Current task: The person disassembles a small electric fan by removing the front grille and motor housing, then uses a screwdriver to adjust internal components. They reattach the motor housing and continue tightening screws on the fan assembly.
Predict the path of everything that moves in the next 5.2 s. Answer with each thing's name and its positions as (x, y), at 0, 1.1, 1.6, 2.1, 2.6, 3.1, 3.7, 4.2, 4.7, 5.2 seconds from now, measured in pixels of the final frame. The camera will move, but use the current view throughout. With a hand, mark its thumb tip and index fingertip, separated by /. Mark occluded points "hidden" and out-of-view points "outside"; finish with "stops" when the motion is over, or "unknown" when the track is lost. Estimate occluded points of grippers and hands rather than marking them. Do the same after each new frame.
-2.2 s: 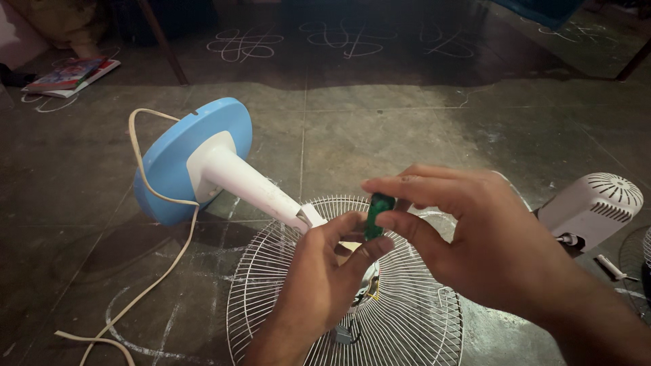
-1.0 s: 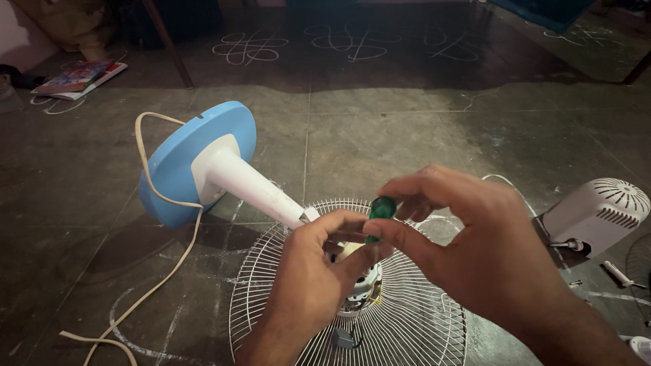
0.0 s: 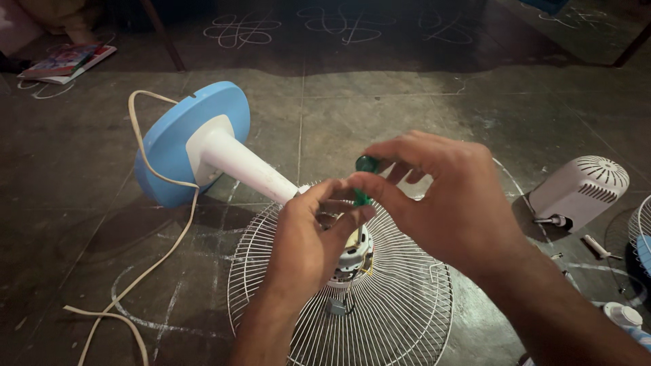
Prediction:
green-handled screwdriver: (363, 191) (368, 192) (370, 195) (369, 196) (370, 194) (369, 194) (369, 195) (365, 199) (378, 192) (435, 208)
left hand: (366, 214)/(364, 193) (370, 213)/(364, 196) (369, 216)/(371, 195) (375, 222)/(373, 204) (367, 220)/(366, 200) (366, 222)/(363, 198) (368, 221)/(368, 199) (369, 226)/(371, 202) (367, 253)/(363, 210) (357, 254)/(361, 233)
right hand: (360, 187)/(364, 158) (374, 187)/(368, 157) (369, 193)/(369, 162) (370, 203)/(380, 169) (372, 204)/(380, 161) (370, 200)/(363, 154) (364, 203)/(356, 153) (366, 206)/(366, 164) (380, 195)/(380, 176) (435, 209)/(436, 188)

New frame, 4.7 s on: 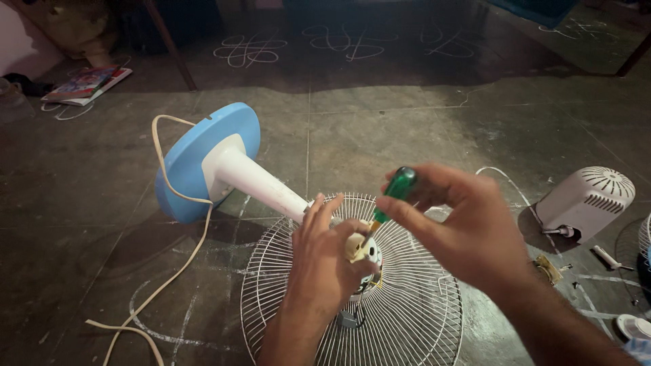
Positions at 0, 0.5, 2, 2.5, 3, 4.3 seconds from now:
green-handled screwdriver: (387, 206) (443, 221) (482, 266) (515, 264) (621, 232) (609, 264)
small metal screw: hidden hidden (424, 244) (460, 240) (561, 223) hidden
left hand: (377, 266)/(372, 223) (367, 266)/(371, 246) (419, 243)/(421, 235) (459, 240)/(461, 234) (558, 247)/(551, 224) (549, 293)/(517, 243)
right hand: (388, 210)/(387, 192) (443, 222)/(443, 201) (443, 254)/(435, 253) (466, 250)/(465, 254) (581, 237)/(582, 254) (579, 270)/(598, 290)

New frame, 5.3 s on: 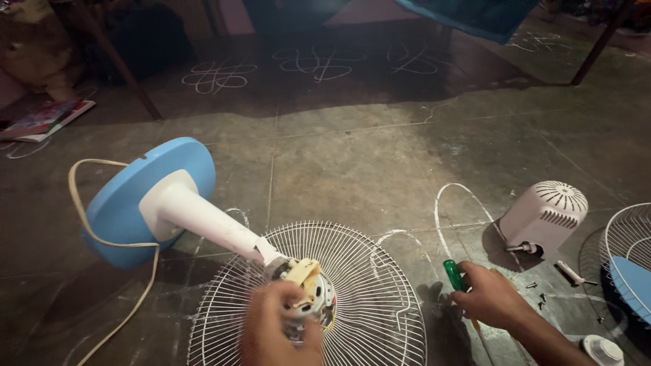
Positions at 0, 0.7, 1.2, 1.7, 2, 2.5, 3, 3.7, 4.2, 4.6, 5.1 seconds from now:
green-handled screwdriver: (460, 286) (382, 328) (386, 311) (413, 280) (429, 265) (426, 255) (386, 241) (376, 231) stops
blue and white table fan: (261, 252) (261, 252) (266, 247) (275, 260) (284, 268) (281, 266) (266, 269) (282, 266) stops
left hand: (315, 321)/(299, 288) (244, 263)/(246, 202) (254, 261)/(261, 229) (262, 275)/(266, 239) (270, 289)/(270, 251) (290, 274)/(275, 231) (349, 271)/(351, 258) (350, 300)/(349, 238) stops
right hand: (455, 295)/(459, 278) (395, 329)/(385, 302) (388, 350)/(384, 290) (412, 365)/(399, 270) (434, 355)/(411, 256) (423, 275)/(422, 260) (380, 255)/(375, 228) (369, 248)/(369, 219) (374, 248)/(374, 218) stops

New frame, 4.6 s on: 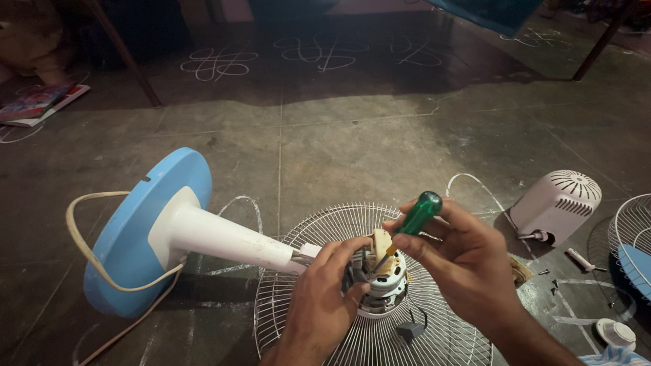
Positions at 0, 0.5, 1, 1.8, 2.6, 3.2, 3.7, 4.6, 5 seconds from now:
green-handled screwdriver: (408, 226) (407, 227) (391, 225) (387, 222) (384, 229) (380, 241) hidden hidden hidden
left hand: (370, 293)/(370, 236) (369, 292)/(369, 238) (370, 291)/(371, 235) (396, 278)/(376, 229) (386, 246)/(382, 236) (384, 247)/(380, 236) (385, 253)/(387, 242) (393, 259)/(389, 248) (388, 256)/(393, 250)
right hand: (404, 246)/(401, 214) (404, 245)/(399, 215) (383, 244)/(383, 216) (371, 241)/(381, 226) (370, 171)/(370, 196) (343, 182)/(391, 213) (356, 181)/(402, 223) (392, 152)/(430, 209) (357, 167)/(388, 217)

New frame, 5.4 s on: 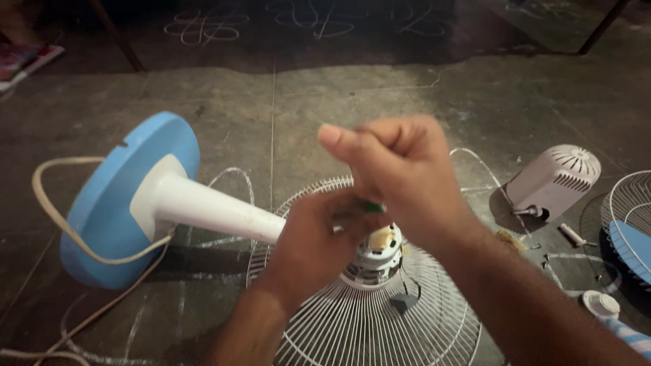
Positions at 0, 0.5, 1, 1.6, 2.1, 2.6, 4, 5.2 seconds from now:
green-handled screwdriver: (373, 206) (370, 208) (368, 189) (380, 187) (385, 192) (382, 189) (393, 191) (386, 184)
left hand: (379, 220)/(386, 206) (376, 219)/(381, 201) (370, 213)/(371, 199) (382, 209)/(384, 189) (389, 213)/(380, 194) (387, 218)/(384, 196) (390, 221)/(392, 201) (387, 215)/(384, 194)
right hand: (335, 138)/(387, 186) (331, 162)/(381, 183) (356, 177)/(375, 158) (381, 178)/(385, 152) (370, 197)/(386, 142) (374, 186)/(376, 157) (385, 197)/(400, 156) (387, 188)/(393, 173)

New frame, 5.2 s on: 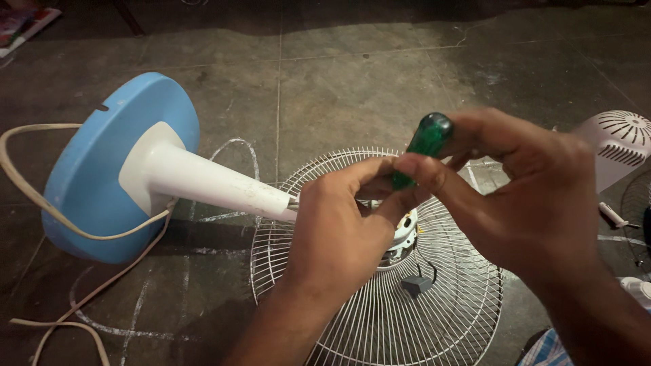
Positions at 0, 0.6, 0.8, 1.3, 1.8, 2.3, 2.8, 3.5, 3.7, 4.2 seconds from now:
green-handled screwdriver: (415, 160) (404, 159) (413, 158) (411, 174) (428, 159) (417, 166) (409, 160) (429, 168) (427, 161) (435, 167)
left hand: (415, 197)/(410, 172) (406, 198)/(407, 182) (406, 198)/(422, 172) (412, 207)/(407, 174) (397, 205)/(410, 168) (410, 203)/(402, 177) (405, 196)/(402, 180) (404, 210)/(428, 168) (412, 202)/(420, 173) (440, 203)/(428, 190)
right hand: (416, 165)/(424, 147) (406, 180)/(433, 148) (401, 180)/(431, 161) (410, 190)/(421, 175) (416, 187)/(438, 166) (408, 188)/(420, 175) (411, 193)/(424, 161) (420, 187)/(425, 174) (421, 186)/(422, 171) (424, 191)/(424, 164)

